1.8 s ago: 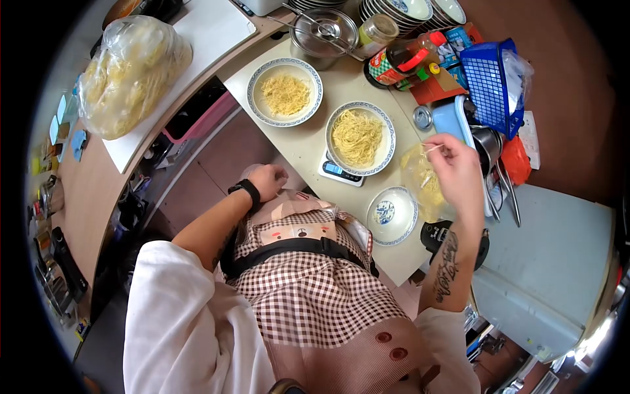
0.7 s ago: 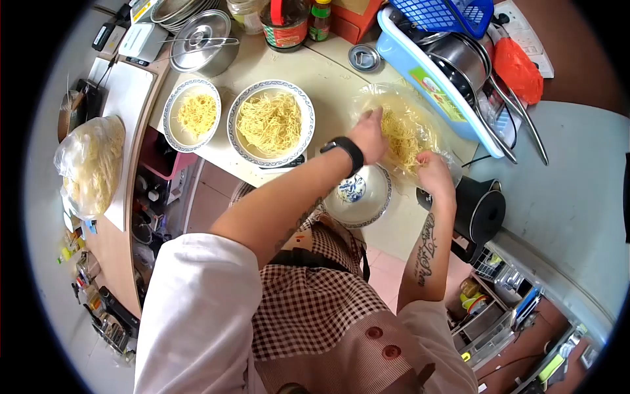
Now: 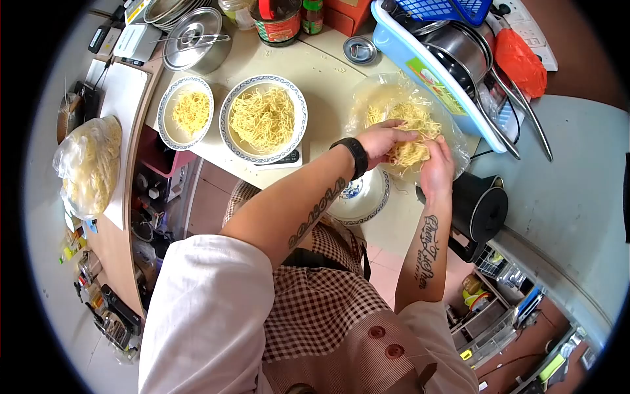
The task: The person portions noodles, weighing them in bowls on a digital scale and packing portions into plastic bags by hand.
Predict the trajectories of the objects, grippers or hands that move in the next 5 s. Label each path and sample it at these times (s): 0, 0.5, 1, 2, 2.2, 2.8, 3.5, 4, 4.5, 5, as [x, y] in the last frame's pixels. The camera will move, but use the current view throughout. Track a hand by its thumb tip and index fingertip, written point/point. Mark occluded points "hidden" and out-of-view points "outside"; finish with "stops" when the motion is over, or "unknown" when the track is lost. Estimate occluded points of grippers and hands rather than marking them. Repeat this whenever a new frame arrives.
open clear plastic bag of noodles: [406, 124] [396, 125] [400, 125] [400, 125] [394, 126] [396, 127] [386, 134] stops
handful of yellow noodles: [411, 136] [389, 123] [399, 125] [419, 137] [428, 148] [589, 246] hidden hidden hidden hidden
left hand: [416, 137]/[406, 124] [386, 106]/[387, 105] [389, 108]/[394, 108] [408, 154]/[398, 123] [392, 144]/[384, 124] [380, 144]/[381, 125] [356, 201]/[364, 169] [284, 233]/[293, 215] [284, 234]/[294, 218] [308, 222]/[315, 208]
right hand: [428, 139]/[428, 129] [415, 153]/[419, 158] [396, 147]/[407, 123] [420, 137]/[428, 129] [435, 146]/[440, 143] [603, 256]/[620, 233] unknown

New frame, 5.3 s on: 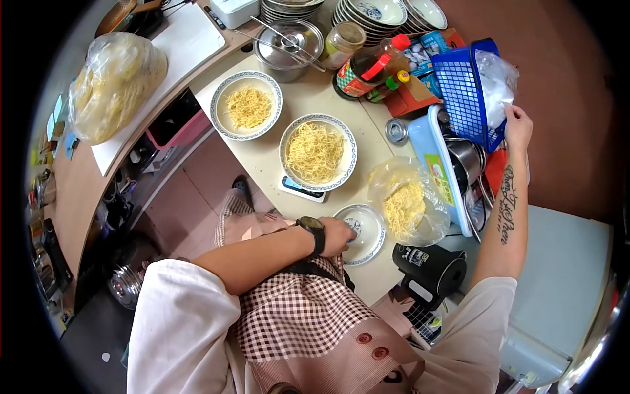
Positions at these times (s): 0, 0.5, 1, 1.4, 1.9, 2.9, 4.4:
small clear plastic bag: hidden hidden hidden hidden hidden [499, 89] [387, 196]
left hand: [343, 248]/[351, 241] [344, 245]/[350, 237] [339, 245]/[343, 239] [337, 244]/[343, 235] [338, 244]/[344, 235] [337, 244]/[342, 236] [401, 204]/[399, 188]
right hand: [508, 104]/[509, 107] [512, 108]/[511, 110] [500, 103]/[498, 104] [491, 100]/[488, 108] [502, 101]/[499, 105] [500, 100]/[496, 106] [415, 192]/[404, 181]

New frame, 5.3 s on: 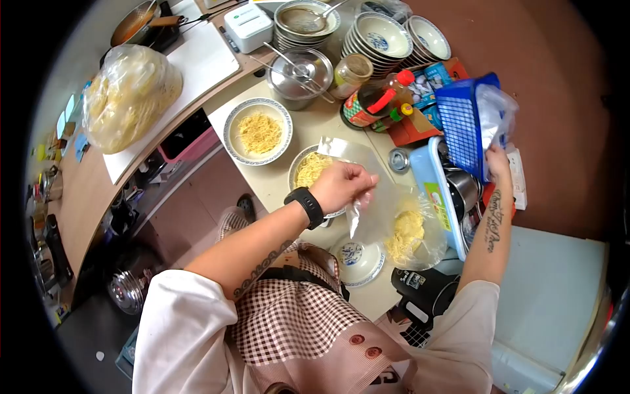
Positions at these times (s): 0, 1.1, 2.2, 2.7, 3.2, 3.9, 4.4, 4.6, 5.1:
portion of yellow noodles: [311, 169] [311, 169] [317, 186] [345, 246] [316, 185] [318, 206] [320, 230] [318, 243] [304, 223]
small clear plastic bag: [362, 189] [334, 226] [286, 235] [342, 225] [321, 190] [331, 204] [341, 219] [338, 228] [325, 206]
left hand: [377, 180]/[371, 192] [317, 210]/[318, 207] [270, 203]/[269, 200] [337, 221]/[342, 216] [307, 155]/[308, 162] [363, 217]/[368, 206] [348, 221]/[352, 202] [341, 213]/[345, 208] [340, 165]/[342, 169]
right hand: [484, 150]/[482, 150] [385, 207]/[392, 204] [317, 186]/[317, 164] [341, 212]/[337, 202] [359, 202]/[376, 188] [349, 198]/[360, 173] [369, 198]/[357, 198] [361, 224]/[360, 226] [338, 205]/[342, 214]

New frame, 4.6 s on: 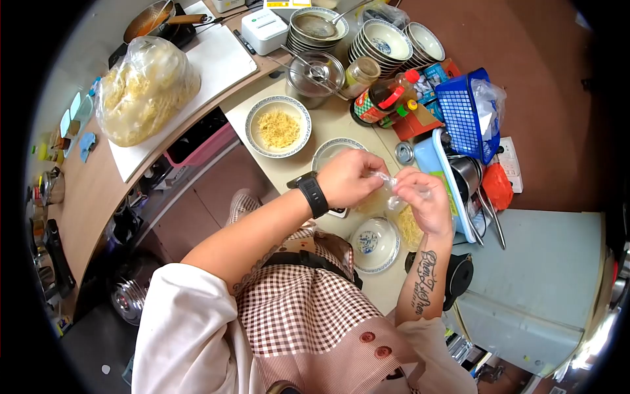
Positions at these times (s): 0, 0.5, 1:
portion of yellow noodles: [370, 201] [362, 180] [296, 221]
small clear plastic bag: [378, 194] [370, 172] [299, 231]
left hand: [379, 181]/[381, 178] [381, 137]/[379, 143] [312, 221]/[312, 207]
right hand: [399, 187]/[398, 189] [380, 171]/[386, 176] [320, 218]/[328, 219]

